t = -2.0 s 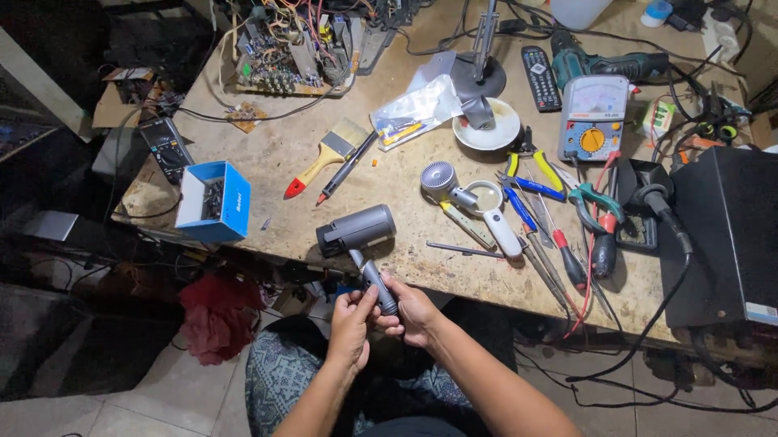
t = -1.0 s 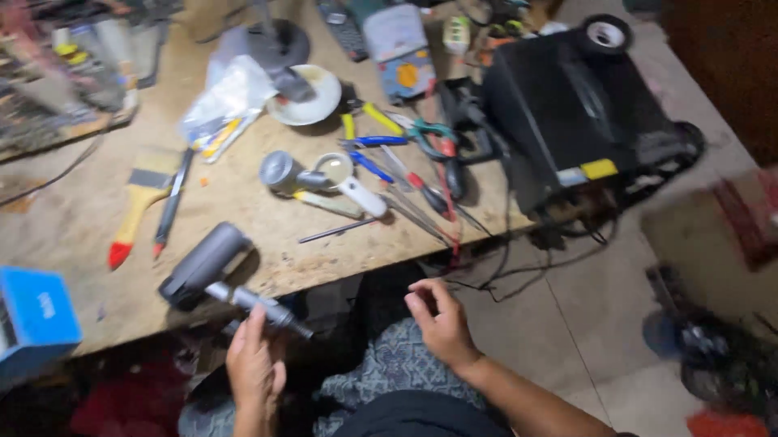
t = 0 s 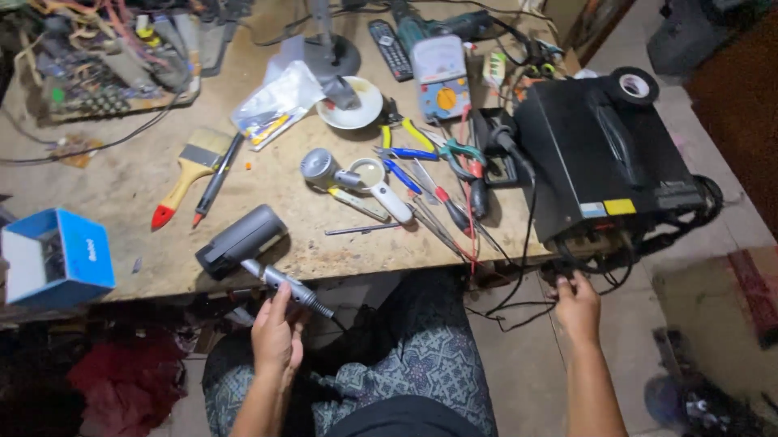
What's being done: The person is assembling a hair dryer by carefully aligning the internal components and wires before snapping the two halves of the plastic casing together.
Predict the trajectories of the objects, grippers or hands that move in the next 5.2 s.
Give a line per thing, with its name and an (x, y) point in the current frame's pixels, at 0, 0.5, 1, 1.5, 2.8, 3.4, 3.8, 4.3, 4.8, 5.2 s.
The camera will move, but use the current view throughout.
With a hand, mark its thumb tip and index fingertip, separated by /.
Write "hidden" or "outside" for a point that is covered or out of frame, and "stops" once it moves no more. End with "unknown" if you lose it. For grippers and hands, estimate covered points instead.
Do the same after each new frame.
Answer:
grey hair dryer body: (247, 250) (250, 252) (255, 247) (246, 245) (230, 241) (237, 231) (232, 232) (234, 222) (259, 197) (258, 196)
black power plug with cord: (564, 274) (530, 318) (420, 144) (410, 150) stops
left hand: (286, 287)/(288, 287) (289, 286)/(292, 287) (292, 284)/(294, 282) (291, 283)/(291, 281) outside (235, 229)/(228, 213) (238, 217)/(236, 205) (238, 170)/(252, 192) (261, 209)/(256, 165) (266, 203)/(259, 163)
right hand: (563, 278)/(576, 271) (533, 323)/(544, 300) (404, 153)/(409, 143) (289, 298)/(278, 269) (280, 296)/(276, 274) (273, 290)/(271, 264) (287, 268)/(277, 244) (310, 235)/(294, 212) (332, 216)/(320, 202) (321, 219)/(313, 197)

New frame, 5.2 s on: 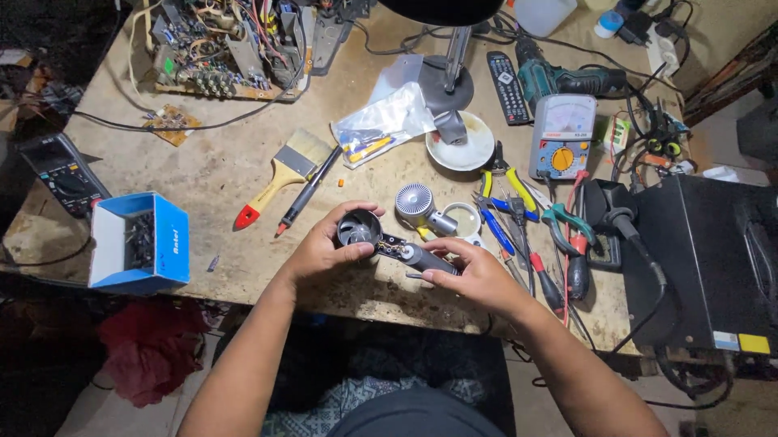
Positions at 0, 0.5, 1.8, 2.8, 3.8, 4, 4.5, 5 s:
left hand: (375, 248)/(373, 201) (375, 249)/(378, 204) (377, 251)/(371, 202) (386, 265)/(386, 252) (388, 289)/(387, 278) (385, 266)/(415, 291) (399, 266)/(402, 259) (405, 257)/(406, 257)
right hand: (427, 279)/(419, 249) (421, 270)/(412, 246) (390, 267)/(394, 236) (392, 267)/(396, 238) (394, 271)/(404, 243) (388, 281)/(396, 253) (390, 284)/(400, 234) (400, 287)/(409, 226)

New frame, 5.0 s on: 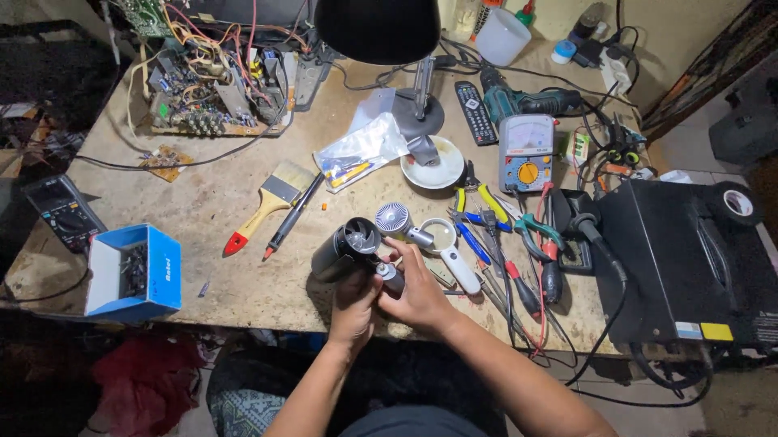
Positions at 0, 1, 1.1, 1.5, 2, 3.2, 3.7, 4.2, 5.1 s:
grey hair dryer body: (350, 252) (348, 253) (347, 252) (352, 252) (350, 253) (350, 253) (347, 254) (349, 254) (404, 294)
silver hair dryer rear grille cap: (393, 221) (404, 195) (409, 200) (403, 225) (411, 220) (376, 229) (371, 229) (375, 231) (469, 295)
left hand: (382, 263)/(384, 264) (381, 270)/(381, 256) (381, 269)/(381, 256) (384, 266)/(381, 255) (384, 268)/(378, 255) (388, 271)/(388, 265) (389, 271)/(388, 267) (385, 269)/(387, 270) (428, 318)/(422, 298)
right hand: (381, 293)/(385, 236) (404, 228)/(415, 232) (404, 234)/(407, 240) (387, 256)/(388, 251) (403, 251)/(402, 253) (386, 262)/(396, 257) (381, 262)/(393, 261) (381, 264)/(391, 259) (464, 331)/(471, 255)

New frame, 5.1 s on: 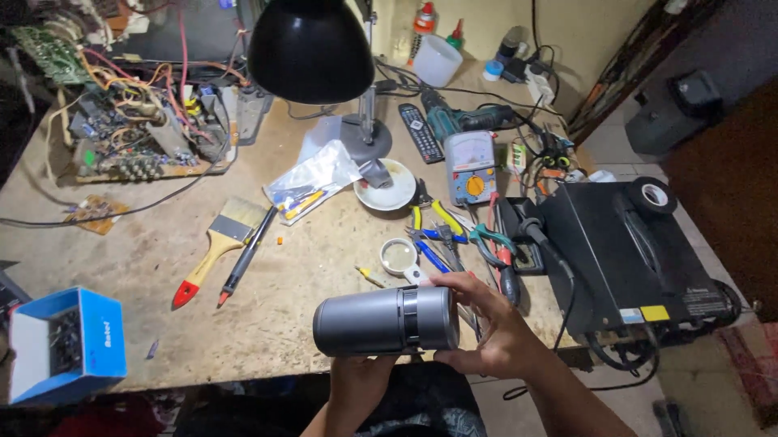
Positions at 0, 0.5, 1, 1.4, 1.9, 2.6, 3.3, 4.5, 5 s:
grey hair dryer body: (374, 323) (416, 361) (424, 356) (406, 325) (336, 276) (328, 274) (311, 279) (281, 318) (270, 318)
silver hair dryer rear grille cap: (438, 318) (486, 356) (479, 353) (452, 324) (358, 251) (346, 248) (308, 247) (290, 279) (272, 280)
right hand: (437, 355)/(434, 278) (487, 391)/(471, 320) (480, 392)/(468, 315) (460, 372)/(450, 282) (378, 294)/(378, 249) (363, 288)/(361, 270) (358, 313)/(341, 272) (319, 329)/(314, 288) (318, 328)/(307, 291)

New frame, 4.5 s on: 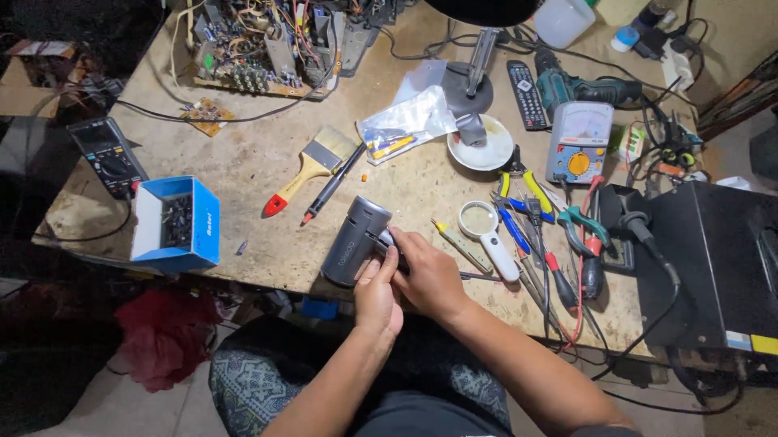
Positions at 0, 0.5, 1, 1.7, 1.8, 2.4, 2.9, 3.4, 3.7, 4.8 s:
grey hair dryer body: (355, 249) (347, 245) (348, 244) (353, 243) (356, 242) (359, 237) (359, 238) (362, 236) (363, 237) (368, 236)
silver hair dryer rear grille cap: (370, 215) (355, 211) (356, 209) (368, 211) (371, 211) (378, 208) (380, 209) (386, 210) (389, 210) (393, 211)
right hand: (388, 267)/(391, 228) (389, 266)/(386, 229) (389, 268)/(399, 232) (391, 251)/(395, 237) (396, 252)/(399, 238) (393, 242)/(380, 193) (388, 247)/(380, 190) (391, 250)/(384, 191) (389, 251)/(387, 191) (395, 252)/(393, 195)

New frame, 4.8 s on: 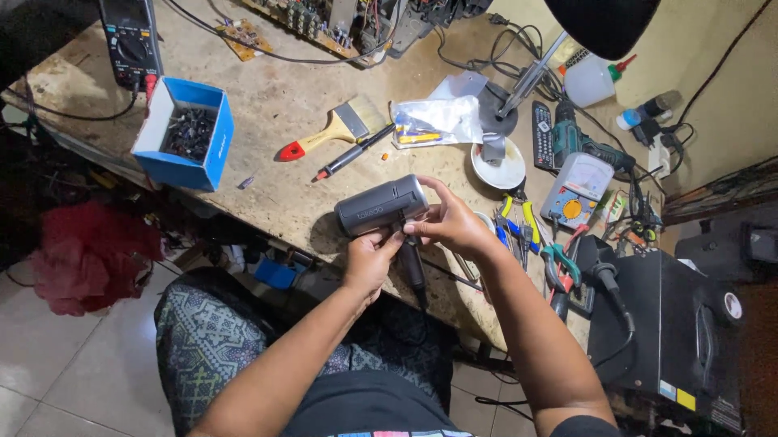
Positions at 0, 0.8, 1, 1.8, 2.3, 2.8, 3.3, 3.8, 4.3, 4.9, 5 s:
grey hair dryer body: (379, 211) (378, 207) (378, 202) (368, 190) (373, 197) (369, 196) (380, 195) (385, 194) (381, 189) stops
silver hair dryer rear grille cap: (411, 195) (410, 189) (408, 183) (393, 169) (399, 172) (393, 171) (403, 168) (403, 170) (398, 155) (392, 152) (392, 152)
left hand: (401, 231)/(399, 224) (405, 222)/(400, 219) (404, 217)/(400, 215) (396, 206)/(400, 198) (403, 209)/(404, 203) (390, 223)/(397, 220) (413, 186)/(416, 143) (418, 202)/(414, 151) (413, 166)/(401, 131) (406, 163)/(389, 133) (404, 164)/(388, 134)
right hand: (406, 233)/(417, 180) (401, 213)/(407, 179) (400, 206)/(403, 176) (403, 217)/(419, 170) (395, 236)/(406, 215) (396, 225)/(402, 207) (397, 223)/(404, 208) (405, 230)/(422, 193) (410, 214)/(421, 193) stops

